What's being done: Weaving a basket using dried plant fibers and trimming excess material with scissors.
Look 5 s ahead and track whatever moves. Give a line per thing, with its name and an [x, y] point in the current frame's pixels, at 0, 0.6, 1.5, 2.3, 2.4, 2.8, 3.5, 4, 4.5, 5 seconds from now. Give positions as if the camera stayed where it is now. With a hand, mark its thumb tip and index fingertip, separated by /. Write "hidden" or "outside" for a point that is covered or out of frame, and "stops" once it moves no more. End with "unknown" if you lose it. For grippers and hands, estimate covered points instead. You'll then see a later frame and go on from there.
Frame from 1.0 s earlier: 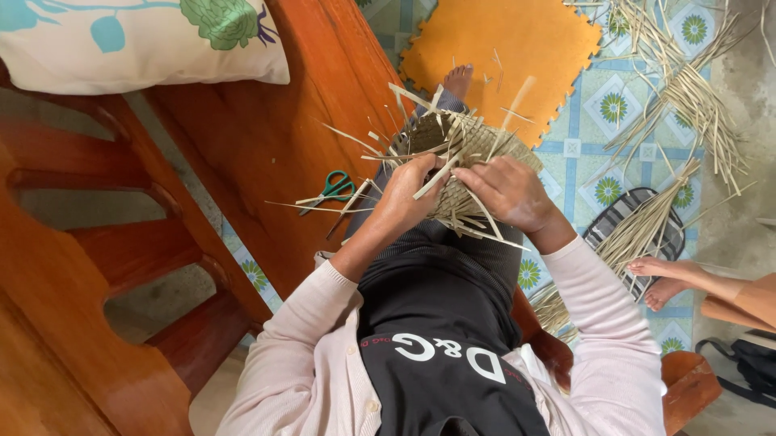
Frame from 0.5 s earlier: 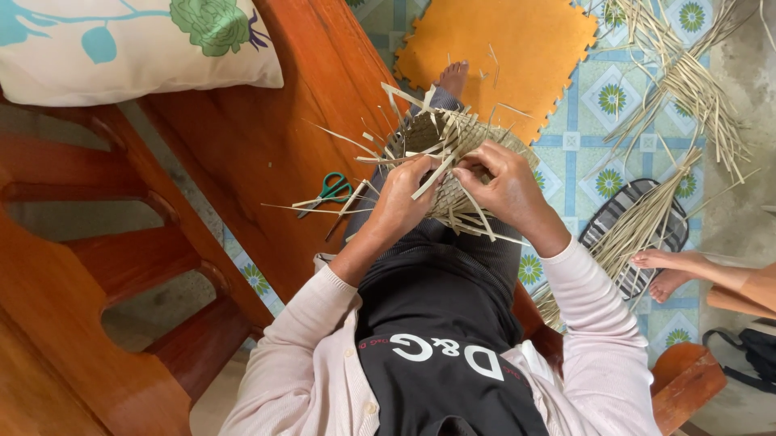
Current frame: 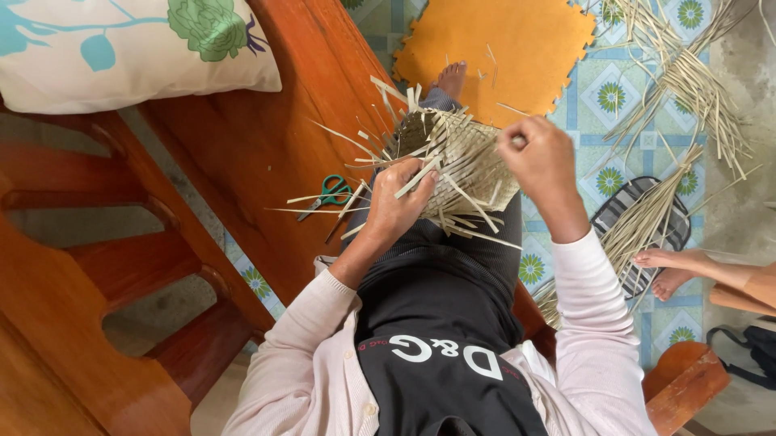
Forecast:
left hand: [431, 175]/[427, 178] [430, 171]/[434, 168] [435, 172]/[436, 165] [440, 175]/[440, 167] [446, 180]/[441, 170] [447, 182]/[437, 175] [449, 174]/[441, 163] [443, 174]/[446, 181] [440, 169]/[425, 193] [357, 130]/[353, 112]
right hand: [501, 136]/[510, 139] [441, 171]/[449, 164] [442, 158]/[449, 155] [467, 177]/[455, 168] [458, 170]/[451, 161] [448, 161]/[448, 157] [451, 165]/[457, 161] [449, 171]/[441, 163] [449, 175]/[453, 166] [455, 179]/[438, 177]

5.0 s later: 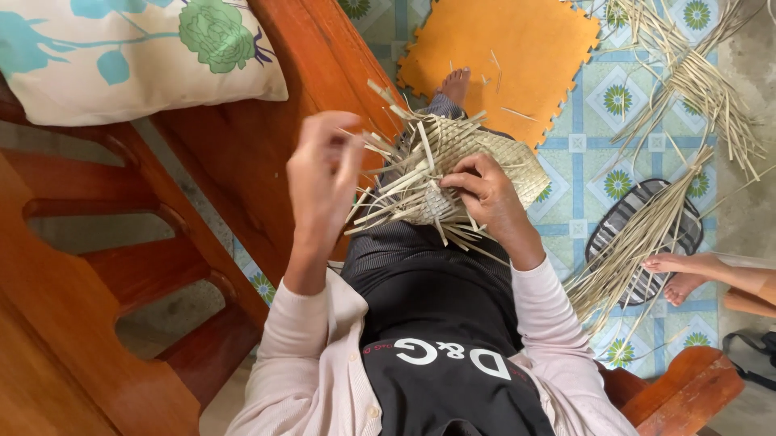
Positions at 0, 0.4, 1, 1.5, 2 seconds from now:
left hand: [358, 135]/[354, 117] [428, 176]/[434, 168] [426, 176]/[428, 183] [431, 179]/[432, 182] [435, 182]/[437, 182]
right hand: [457, 182]/[440, 181] [454, 184]/[439, 183] [439, 190]/[436, 179] [444, 193]/[444, 193] [456, 178]/[453, 179]

